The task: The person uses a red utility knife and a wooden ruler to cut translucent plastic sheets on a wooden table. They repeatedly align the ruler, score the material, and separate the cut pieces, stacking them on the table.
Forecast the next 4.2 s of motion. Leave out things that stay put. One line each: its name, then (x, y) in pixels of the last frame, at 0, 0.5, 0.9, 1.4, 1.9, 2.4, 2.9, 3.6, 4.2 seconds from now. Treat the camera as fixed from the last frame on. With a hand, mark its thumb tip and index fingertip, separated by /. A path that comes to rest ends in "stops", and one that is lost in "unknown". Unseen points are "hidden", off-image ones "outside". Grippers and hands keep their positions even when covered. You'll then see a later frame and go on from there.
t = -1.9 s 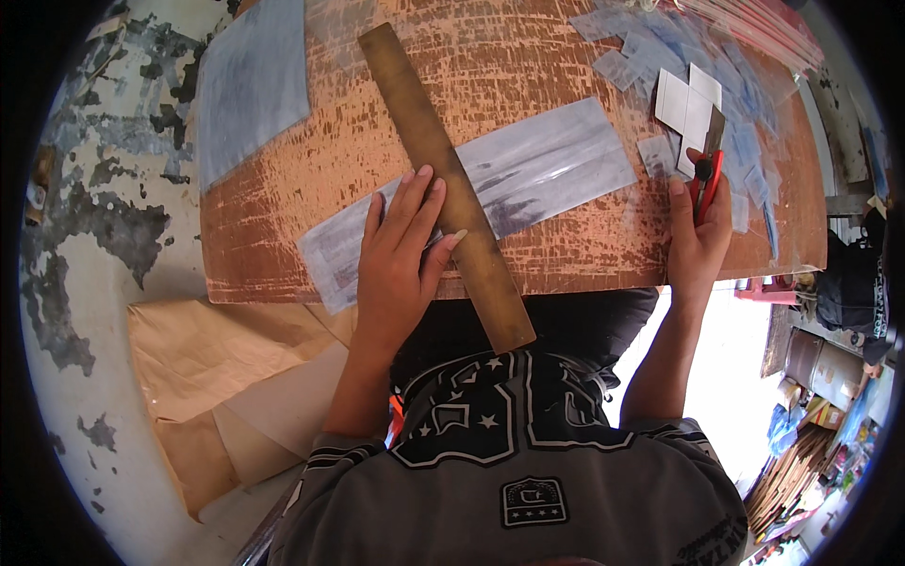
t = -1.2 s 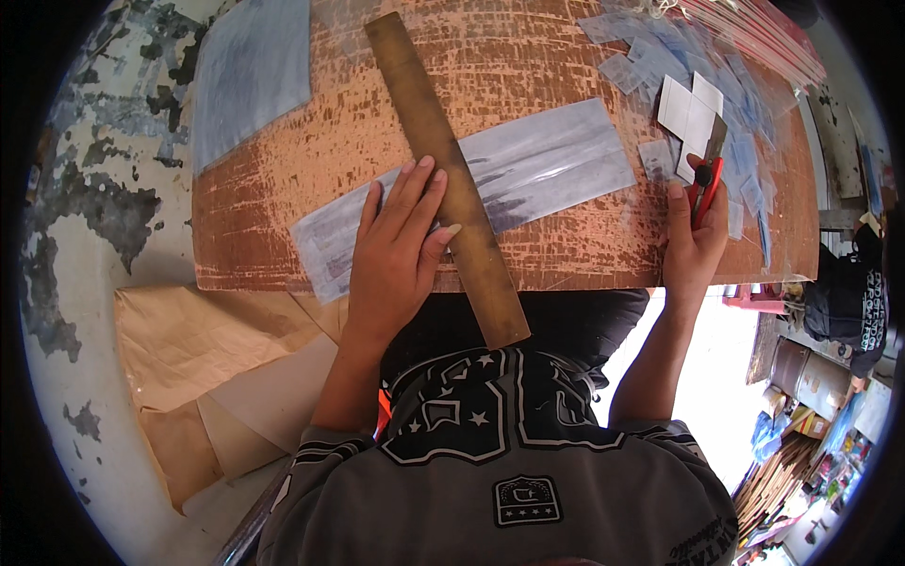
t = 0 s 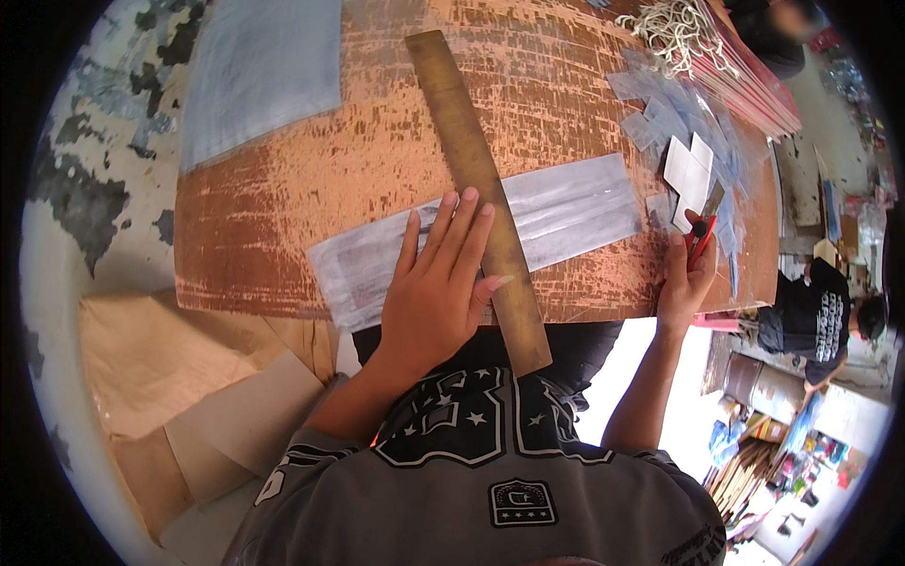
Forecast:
red utility knife: (704, 228) (706, 236) (702, 232) (692, 217) stops
left hand: (502, 278)/(485, 207) (505, 292)/(484, 219) (496, 277)/(480, 208) (485, 259)/(474, 204) (477, 261)/(472, 219) (470, 264)/(467, 224) (463, 265)/(462, 227) (476, 271)/(472, 230) (478, 270)/(472, 227)
right hand: (679, 234)/(689, 215) (678, 241)/(692, 221) (677, 238)/(686, 220) (668, 227)/(680, 209) (664, 232)/(679, 209) (662, 234)/(676, 213) (660, 237)/(672, 214) (665, 234)/(675, 215) (666, 230)/(677, 212)

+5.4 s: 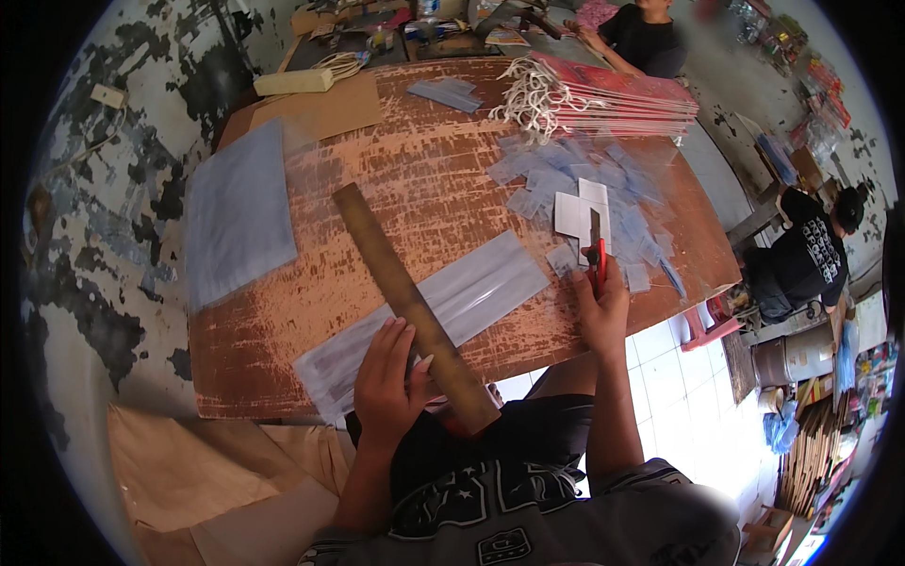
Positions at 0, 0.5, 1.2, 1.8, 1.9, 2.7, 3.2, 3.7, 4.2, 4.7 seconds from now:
left hand: (420, 358)/(410, 329) (432, 359)/(413, 327) (440, 363)/(414, 320) stops

